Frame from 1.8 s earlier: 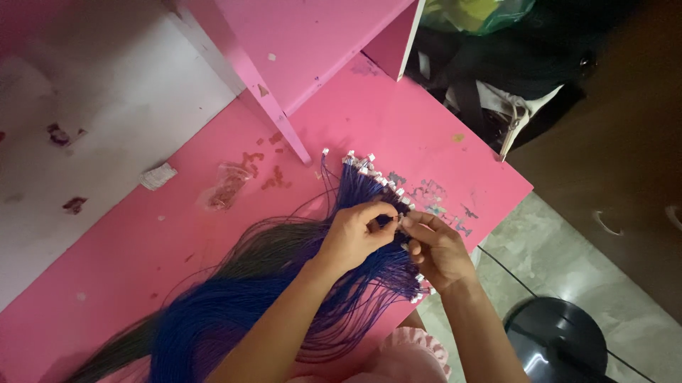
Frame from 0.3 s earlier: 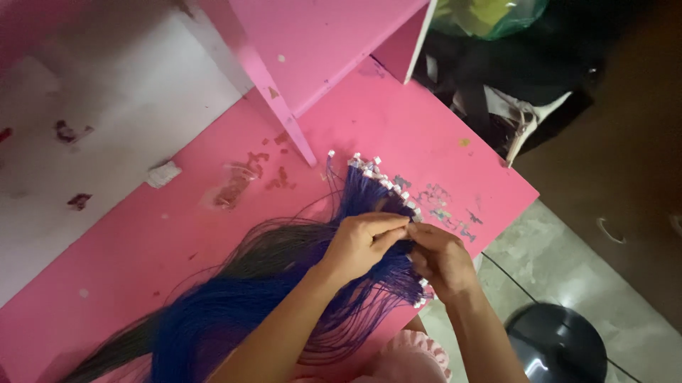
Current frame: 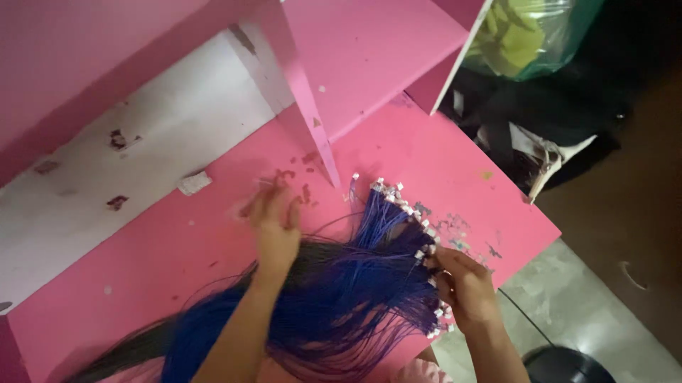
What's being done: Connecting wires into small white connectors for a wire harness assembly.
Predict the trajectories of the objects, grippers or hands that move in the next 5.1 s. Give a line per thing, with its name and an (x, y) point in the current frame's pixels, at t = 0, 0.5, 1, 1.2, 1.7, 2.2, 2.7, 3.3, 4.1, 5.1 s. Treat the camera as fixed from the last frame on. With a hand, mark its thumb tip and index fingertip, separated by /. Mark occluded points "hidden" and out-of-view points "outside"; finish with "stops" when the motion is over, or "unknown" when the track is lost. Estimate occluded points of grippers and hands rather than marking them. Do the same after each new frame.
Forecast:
small clear zip bag: (257, 199) (234, 198) (318, 226) (347, 227) (363, 225) (366, 223) (363, 228) (347, 223) (350, 218) (345, 217)
blue wire with white connector: (430, 251) (422, 234) hidden hidden hidden hidden hidden hidden hidden hidden
left hand: (296, 209)/(289, 189) (245, 206)/(225, 186) (320, 259)/(293, 215) (284, 228)/(255, 202) (265, 214)/(250, 193) (250, 221)/(249, 204) (309, 200)/(272, 152) (295, 190)/(285, 167) (301, 199)/(295, 186) (272, 232)/(291, 200)
right hand: (443, 256)/(433, 255) (429, 242)/(427, 238) (287, 245)/(293, 206) (317, 233)/(327, 213) (331, 228)/(347, 203) (334, 228)/(350, 202) (333, 231)/(348, 205) (320, 226)/(333, 202) (322, 224)/(336, 197) (317, 223)/(327, 205)

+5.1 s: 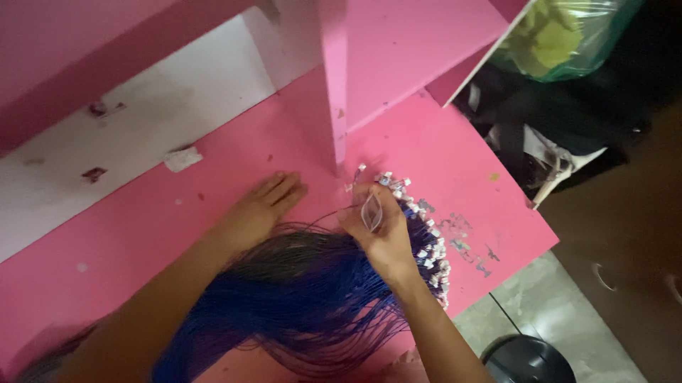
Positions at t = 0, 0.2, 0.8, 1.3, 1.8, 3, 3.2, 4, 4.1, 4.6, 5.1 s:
small clear zip bag: (372, 212) (359, 213) (322, 215) (317, 218) (337, 203) (330, 204) (326, 205) stops
bunch of small red pieces: hidden (295, 189) (284, 190) (311, 218) hidden hidden hidden hidden hidden hidden hidden
left hand: (282, 218)/(304, 185) (272, 213)/(296, 189) (287, 191)/(291, 182) (298, 201)/(308, 191) (275, 198)/(273, 183) (285, 203)/(286, 196) (297, 201)/(301, 193) (320, 204)/(324, 198) (319, 203)/(325, 197) (288, 211)/(282, 189) (274, 229)/(289, 205)
right hand: (341, 217)/(352, 198) (324, 219)/(346, 187) (300, 224)/(317, 196) (298, 214)/(310, 197) (315, 214)/(323, 189) (313, 207)/(323, 183) (311, 210)/(318, 188) (305, 209)/(318, 196) (305, 207)/(319, 197) (312, 212)/(318, 200) (311, 213)/(318, 200)

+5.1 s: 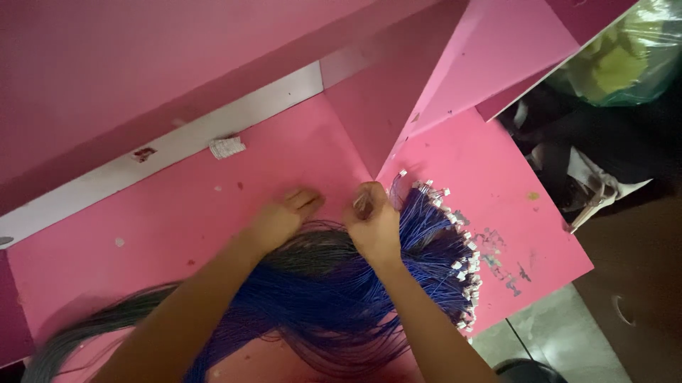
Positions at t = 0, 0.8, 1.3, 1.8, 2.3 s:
left hand: (305, 218)/(322, 196) (360, 207)/(359, 204) (364, 214)/(353, 213) (358, 211)/(355, 203) (346, 214)/(343, 211)
right hand: (348, 207)/(357, 194) (347, 203)/(354, 194) (340, 211)/(363, 185) (334, 222)/(362, 172) (368, 226)/(390, 184)

